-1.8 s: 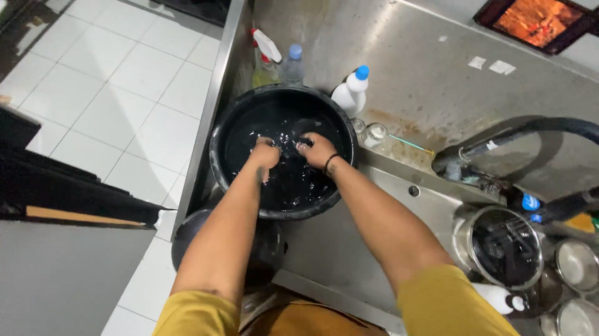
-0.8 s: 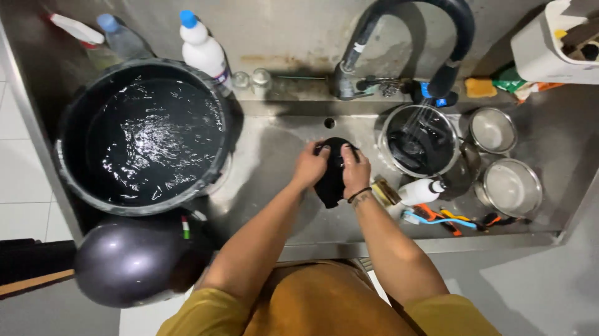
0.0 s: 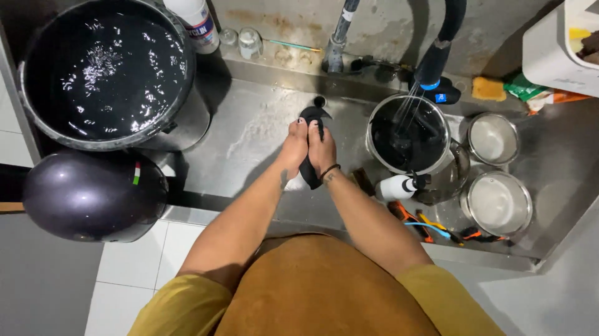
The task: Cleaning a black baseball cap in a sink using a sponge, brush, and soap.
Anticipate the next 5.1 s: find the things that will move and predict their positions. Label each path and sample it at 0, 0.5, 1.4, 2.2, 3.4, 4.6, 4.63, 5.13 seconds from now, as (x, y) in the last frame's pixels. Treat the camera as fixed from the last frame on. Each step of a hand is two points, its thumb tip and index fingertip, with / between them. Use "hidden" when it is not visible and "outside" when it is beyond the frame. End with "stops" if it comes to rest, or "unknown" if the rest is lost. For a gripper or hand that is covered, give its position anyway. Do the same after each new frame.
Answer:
black fabric cap: (312, 145) (308, 152) (328, 149) (326, 146) outside outside outside outside
left hand: (307, 120)/(302, 123) (299, 124)/(297, 125) (328, 111)/(331, 109) (310, 120)/(316, 97) unknown
right hand: (311, 121)/(312, 128) (312, 132)/(310, 143) (360, 118)/(335, 114) (363, 148)/(363, 126) outside outside outside outside

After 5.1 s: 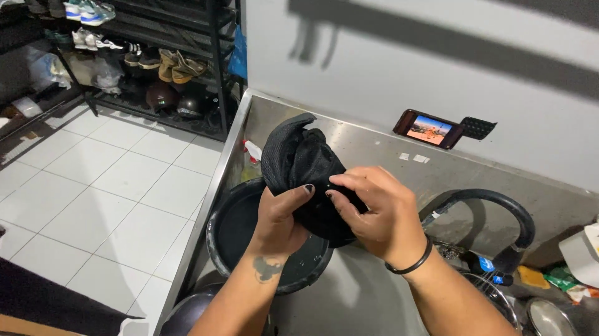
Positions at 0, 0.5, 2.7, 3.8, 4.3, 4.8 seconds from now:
small black padded insert: hidden hidden hidden (496, 323) (499, 309) (488, 311)
left hand: (313, 190)/(315, 180) (315, 183)/(308, 164) (295, 142)/(276, 122) outside/(449, 332) (497, 293)/(486, 292) (480, 285)/(472, 295)
right hand: (333, 189)/(333, 181) (384, 213)/(382, 212) unknown

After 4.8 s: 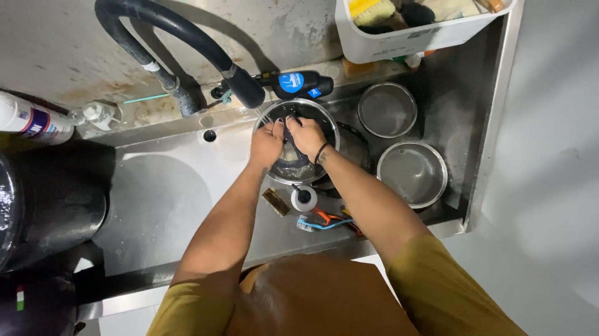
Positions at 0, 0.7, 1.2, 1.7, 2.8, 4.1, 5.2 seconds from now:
small black padded insert: (292, 147) (405, 180) (403, 179) (419, 174) (206, 216) (196, 200) (210, 209)
white pump bottle with black top: (303, 198) (303, 198) (303, 198) (303, 198) (303, 198) (229, 226) (306, 200)
left hand: (280, 122)/(282, 134) (239, 162)/(244, 159) (217, 193)/(220, 191) (214, 206)/(218, 202) (199, 216)/(195, 202) (197, 224)/(194, 209) (198, 233)/(201, 224)
right hand: (287, 118)/(286, 129) (424, 158)/(427, 163) (404, 173)/(411, 164) (414, 183)/(424, 169) (299, 208)/(312, 189) (202, 203)/(207, 185) (301, 199)/(317, 186)

